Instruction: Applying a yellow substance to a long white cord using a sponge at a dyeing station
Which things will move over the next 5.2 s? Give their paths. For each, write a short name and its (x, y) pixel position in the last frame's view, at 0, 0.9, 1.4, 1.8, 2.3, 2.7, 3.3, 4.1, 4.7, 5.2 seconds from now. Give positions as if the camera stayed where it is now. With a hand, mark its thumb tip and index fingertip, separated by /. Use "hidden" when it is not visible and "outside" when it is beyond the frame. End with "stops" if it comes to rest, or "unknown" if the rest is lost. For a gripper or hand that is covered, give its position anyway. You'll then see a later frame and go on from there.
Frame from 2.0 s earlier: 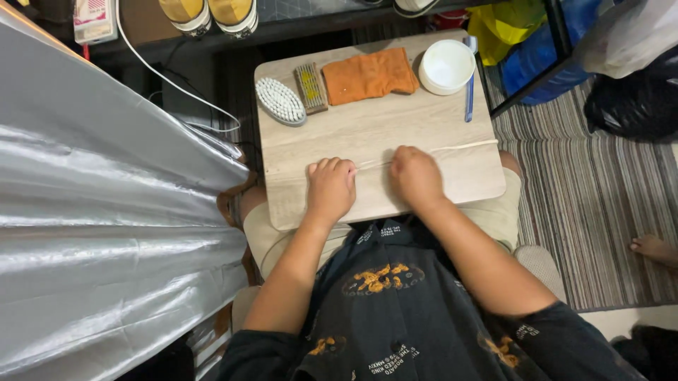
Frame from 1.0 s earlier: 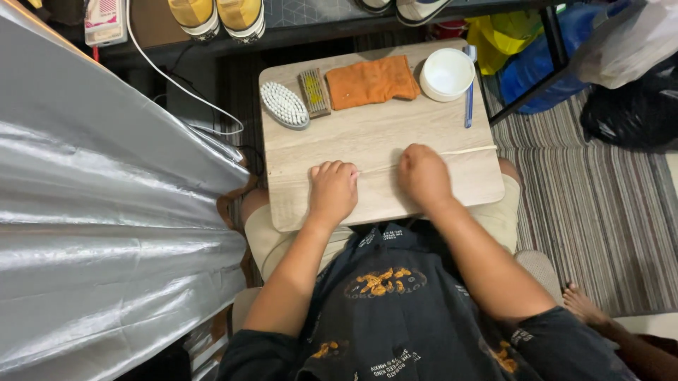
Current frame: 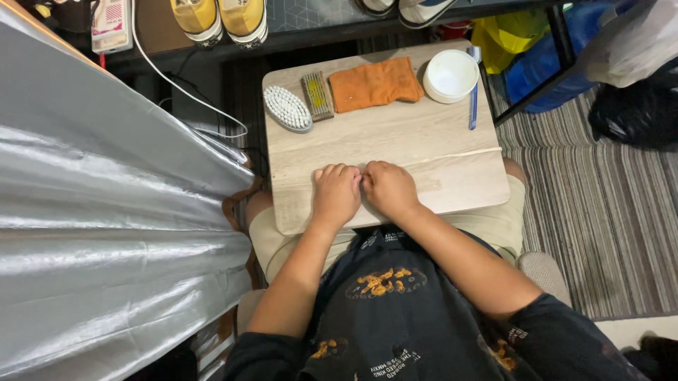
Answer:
right hand: (365, 178)/(370, 177) (372, 174)/(377, 176) (381, 169)/(383, 169) (406, 165)/(410, 166) (374, 177)/(379, 179) (427, 161)/(431, 163) (390, 171)/(396, 171) (456, 74)/(448, 71) (421, 86)/(432, 84) (439, 75)/(440, 74)

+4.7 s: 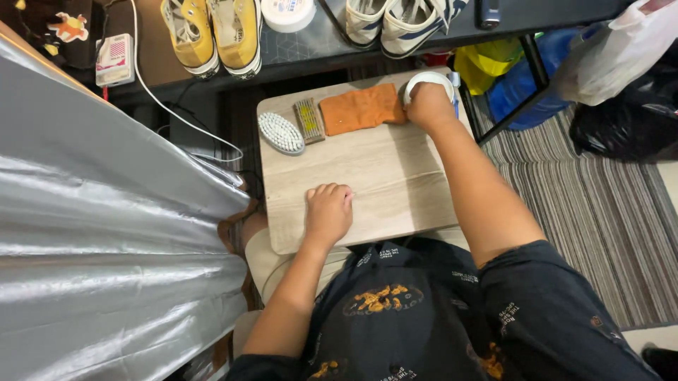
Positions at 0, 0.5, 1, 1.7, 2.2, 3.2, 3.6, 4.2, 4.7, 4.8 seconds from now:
small yellow sponge: hidden hidden hidden (400, 158) (376, 183) (360, 192) (393, 187) (386, 188) (361, 192) (366, 194)
right hand: (406, 107)/(416, 105) (422, 98)/(423, 97) (405, 113)/(416, 101) (391, 156)/(394, 147) (378, 194)/(376, 187) (361, 195)/(358, 190) (389, 189)/(389, 184) (380, 190)/(382, 187) (357, 194)/(358, 191) (363, 194)/(364, 193)

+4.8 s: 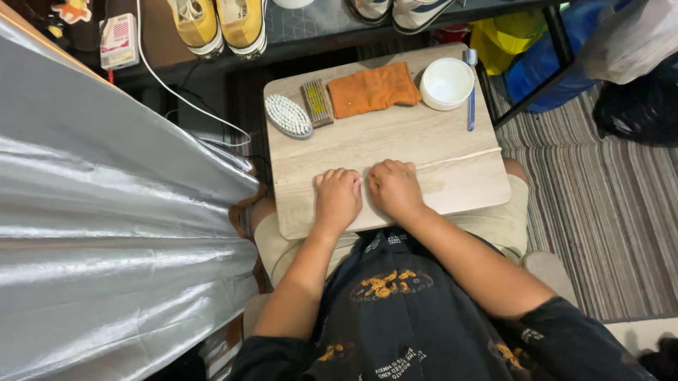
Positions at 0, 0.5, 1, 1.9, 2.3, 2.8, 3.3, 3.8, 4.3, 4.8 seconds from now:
small yellow sponge: (375, 180) (407, 174) (410, 174) (423, 169) (376, 178) (430, 169) (385, 179) hidden hidden hidden
right hand: (371, 181)/(373, 179) (400, 171)/(400, 169) (404, 175)/(404, 171) (416, 170)/(420, 168) (372, 181)/(374, 178) (426, 167)/(430, 167) (382, 177)/(386, 179) (405, 167)/(409, 170) (398, 172)/(403, 176) (359, 181)/(364, 182)

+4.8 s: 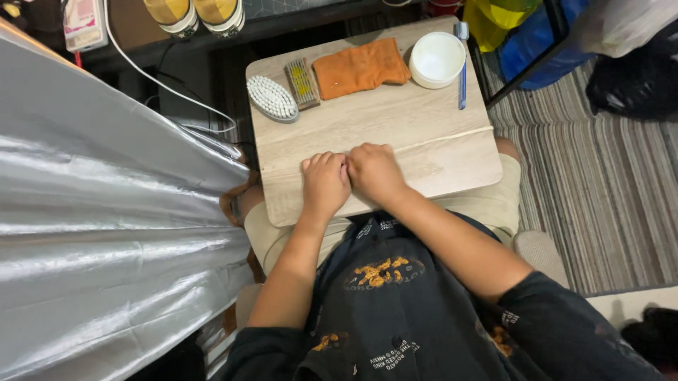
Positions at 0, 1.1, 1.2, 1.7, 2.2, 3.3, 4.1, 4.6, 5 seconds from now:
small yellow sponge: hidden hidden hidden hidden (416, 150) (388, 151) (406, 149) (408, 146) (410, 144)
right hand: (349, 165)/(354, 165) (384, 157)/(386, 158) (403, 150)/(406, 150) (357, 164)/(358, 164) (410, 151)/(413, 149) (380, 149)/(380, 148) (402, 144)/(404, 146) (386, 154)/(389, 156) (407, 143)/(411, 145)

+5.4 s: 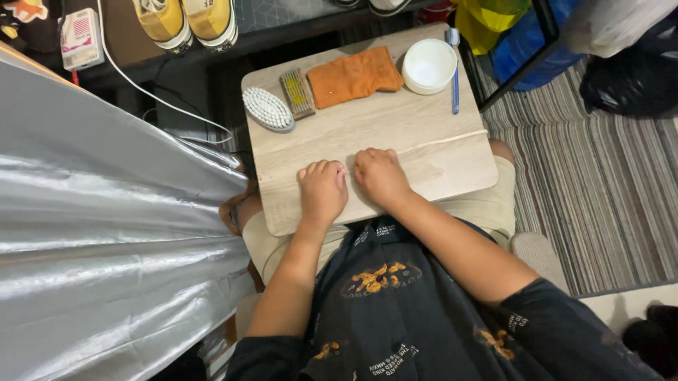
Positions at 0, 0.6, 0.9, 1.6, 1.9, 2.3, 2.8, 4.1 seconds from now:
small yellow sponge: hidden hidden hidden hidden (396, 159) (424, 147) hidden hidden
right hand: (357, 168)/(360, 169) (355, 165)/(358, 166) (348, 167)/(349, 167) (355, 170)/(356, 168) (391, 158)/(393, 156) (419, 147)/(422, 145) (363, 169)/(366, 167) (427, 57)/(427, 53)

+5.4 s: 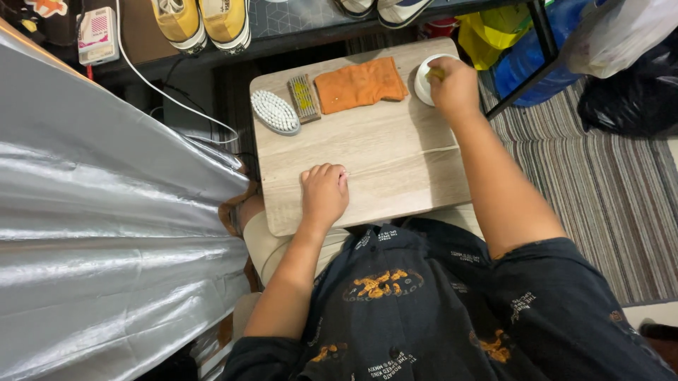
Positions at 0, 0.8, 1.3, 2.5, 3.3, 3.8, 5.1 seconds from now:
small yellow sponge: (435, 74) (435, 70) (355, 173) (388, 154) (356, 171) (414, 154) (395, 160)
right hand: (431, 77)/(428, 65) (423, 74)/(432, 65) (355, 178)/(347, 167) (390, 159)/(387, 156) (360, 176)/(355, 171) (414, 161)/(416, 153) (394, 165)/(394, 162)

